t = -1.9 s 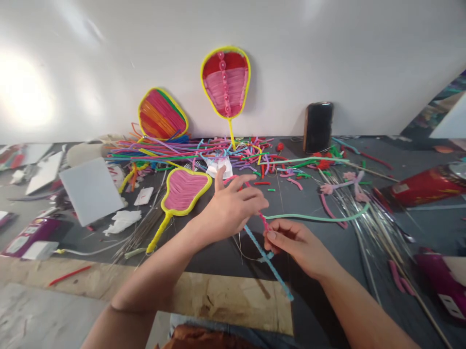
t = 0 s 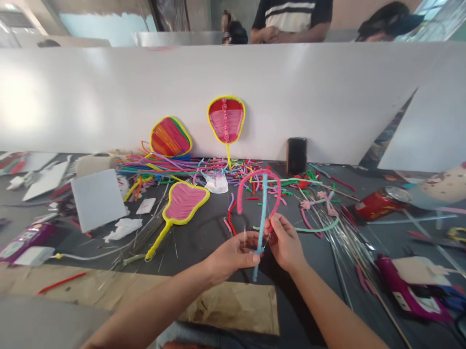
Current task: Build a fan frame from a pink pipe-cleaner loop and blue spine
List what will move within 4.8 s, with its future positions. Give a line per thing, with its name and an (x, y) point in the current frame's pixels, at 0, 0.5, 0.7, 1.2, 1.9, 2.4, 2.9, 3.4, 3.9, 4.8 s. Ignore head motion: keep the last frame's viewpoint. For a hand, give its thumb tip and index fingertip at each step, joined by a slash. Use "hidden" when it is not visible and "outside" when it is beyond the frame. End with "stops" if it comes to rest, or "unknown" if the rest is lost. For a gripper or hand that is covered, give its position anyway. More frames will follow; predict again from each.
pink loop fan frame with blue spine: (263, 215) (243, 217) (242, 213) (244, 214) (239, 221) (245, 217) (241, 218) (242, 219) (241, 218) (241, 215)
left hand: (260, 261)/(262, 239) (250, 239)/(248, 241) (246, 234)/(245, 236) (247, 237)/(245, 236) (218, 207)/(222, 208) (239, 233)/(242, 218) (245, 236)/(242, 231) (246, 238)/(243, 232) (245, 235)/(242, 230) (232, 219)/(228, 209)
right hand: (272, 215)/(272, 224) (263, 220)/(260, 224) (263, 219)/(262, 225) (264, 219)/(262, 225) (261, 227)/(254, 222) (262, 224)/(260, 227) (257, 227)/(258, 233) (259, 226)/(260, 231) (262, 221)/(259, 227) (257, 231)/(258, 241)

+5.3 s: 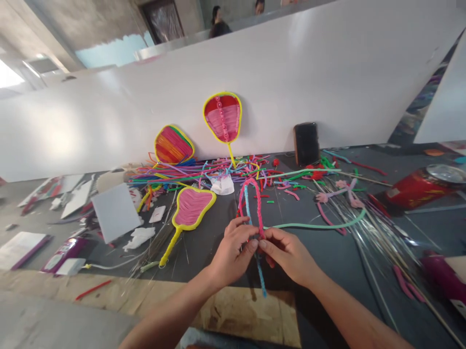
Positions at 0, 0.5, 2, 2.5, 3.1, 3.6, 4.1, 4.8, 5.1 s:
pink loop fan frame with blue spine: (250, 221) (259, 215) (264, 218) (267, 218) (243, 253) stops
left hand: (257, 243)/(265, 234) (262, 251)/(265, 230) (259, 246)/(264, 233) (261, 246)/(263, 233) (239, 197)/(248, 191) (243, 221)/(247, 227) (247, 230)/(250, 237) (258, 230)/(258, 238) (258, 233)/(261, 241)
right hand: (259, 241)/(262, 248) (261, 239)/(259, 247) (269, 235)/(265, 228) (263, 238)/(265, 248) (269, 252)/(274, 261) (261, 237)/(269, 250) (260, 236)/(269, 252) (264, 237)/(265, 247) (260, 238)/(265, 249)

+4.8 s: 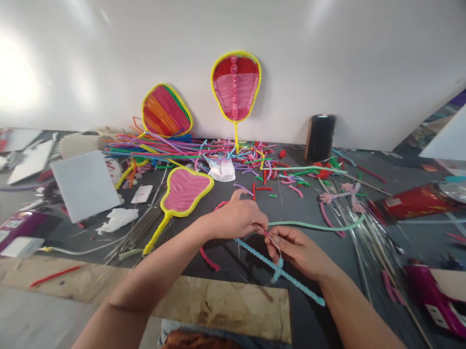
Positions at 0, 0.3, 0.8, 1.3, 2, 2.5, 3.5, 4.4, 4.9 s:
pink loop fan frame with blue spine: (246, 247) (243, 249) (242, 248) (246, 248) (243, 250) (243, 248) (244, 245) (246, 242) (249, 231)
left hand: (262, 227)/(261, 235) (263, 231)/(264, 239) (257, 227)/(256, 237) (263, 225)/(263, 238) (259, 230)/(261, 242) (258, 227)/(258, 238) (258, 224)/(259, 233) (264, 226)/(262, 231) (252, 200)/(261, 196)

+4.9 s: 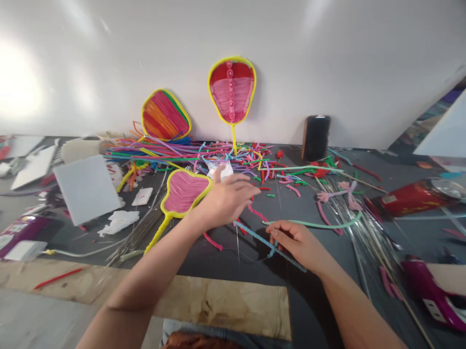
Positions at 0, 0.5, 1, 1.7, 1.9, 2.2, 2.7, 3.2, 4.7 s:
pink loop fan frame with blue spine: (248, 231) (248, 225) (242, 219) (273, 204) (257, 217) (257, 217) (257, 217) (255, 213) (229, 181)
long mint green pipe cleaner: (316, 226) (316, 226) (316, 226) (316, 226) (316, 226) (319, 226) (338, 219) stops
long pink pipe cleaner: hidden hidden hidden hidden hidden hidden (153, 174) (200, 244) (205, 259)
left hand: (249, 199)/(259, 195) (189, 152)/(194, 147) (213, 198)/(216, 199) (171, 164)/(177, 159) (169, 164)/(175, 164) (161, 153)/(166, 151) (163, 169)/(171, 163) (192, 228)/(213, 224) (233, 218)/(236, 227)
right hand: (270, 229)/(266, 236) (294, 211)/(288, 212) (258, 240)/(260, 239) (275, 226)/(277, 230) (282, 218)/(277, 221) (291, 219)/(287, 214) (323, 210)/(316, 202) (258, 217)/(263, 224) (231, 239)/(235, 250)

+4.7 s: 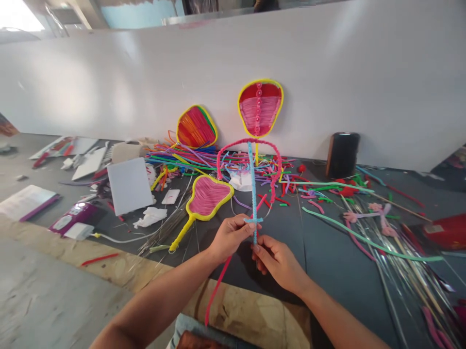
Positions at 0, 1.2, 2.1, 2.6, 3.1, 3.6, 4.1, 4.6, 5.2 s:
pink loop fan frame with blue spine: (253, 189) (267, 203) (264, 204) (265, 199) (264, 201) (268, 202) (266, 204) (269, 202) (270, 201)
long pink pipe cleaner: (228, 260) (233, 257) (233, 252) (233, 249) (233, 250) (234, 250) (234, 251) stops
left hand: (257, 224)/(257, 233) (262, 235)/(262, 234) (263, 240)/(261, 242) (261, 238)/(261, 234) (261, 236)/(260, 237) (261, 237)/(261, 238) (261, 236)/(262, 236) (260, 233)/(260, 240) (263, 237)/(262, 236)
right hand: (253, 245)/(255, 256) (270, 236)/(269, 241) (262, 245)/(262, 248) (267, 243)/(266, 244) (270, 238)/(269, 237) (271, 237)/(265, 237) (271, 236)/(268, 239) stops

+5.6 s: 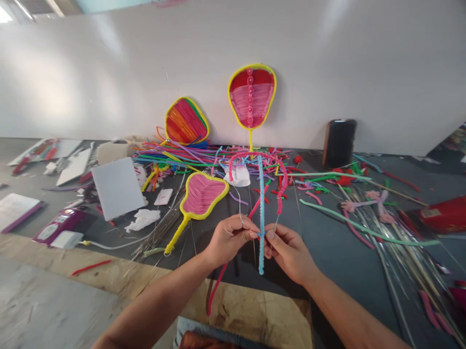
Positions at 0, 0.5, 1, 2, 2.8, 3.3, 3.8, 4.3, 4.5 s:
pink loop fan frame with blue spine: (262, 200) (268, 195) (263, 198) (263, 196) (264, 197) (266, 199) (262, 199) (272, 196) (266, 202)
long pink pipe cleaner: (232, 252) (231, 253) (236, 261) (237, 263) (232, 261) (230, 262) (229, 262) (231, 261) (231, 257)
left hand: (260, 235)/(259, 236) (256, 230)/(255, 234) (258, 229)/(255, 232) (257, 230)/(255, 232) (257, 229)/(256, 225) (259, 232)/(254, 227) (261, 230)/(251, 229) (260, 234)/(259, 228) (257, 230)/(255, 226)
right hand: (266, 232)/(262, 238) (265, 234)/(261, 234) (274, 226)/(270, 233) (268, 233)/(267, 232) (270, 230)/(269, 231) (265, 232)/(264, 231) (267, 233)/(268, 231) (272, 232)/(275, 232) (269, 233)/(273, 233)

